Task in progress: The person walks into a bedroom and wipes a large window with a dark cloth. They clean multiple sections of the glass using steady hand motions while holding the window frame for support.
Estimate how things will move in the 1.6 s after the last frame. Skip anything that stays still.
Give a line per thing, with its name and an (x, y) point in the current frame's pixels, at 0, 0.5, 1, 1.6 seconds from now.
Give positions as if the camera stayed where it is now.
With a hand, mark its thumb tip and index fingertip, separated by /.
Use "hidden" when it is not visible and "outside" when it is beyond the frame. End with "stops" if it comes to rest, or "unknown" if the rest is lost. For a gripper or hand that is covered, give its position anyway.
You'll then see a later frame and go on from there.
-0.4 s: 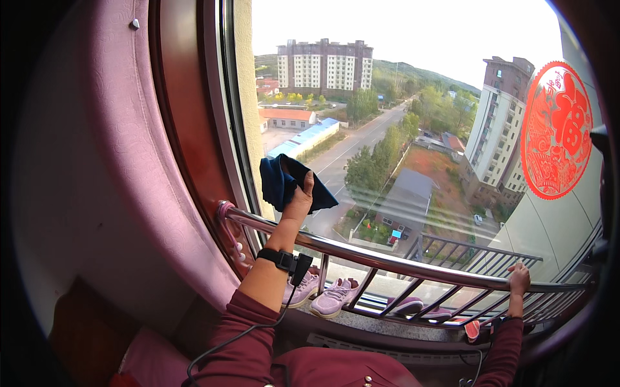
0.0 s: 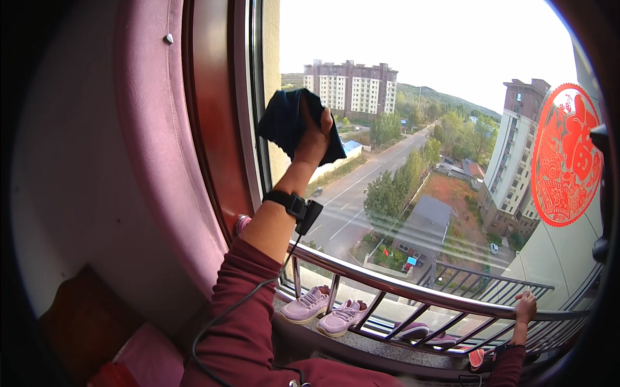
dark blue cloth: (295, 125) (289, 154) (316, 166) (327, 148)
left hand: (331, 113)/(296, 95) (316, 146)/(284, 129) (351, 155)/(319, 136) (366, 161)/(342, 130)

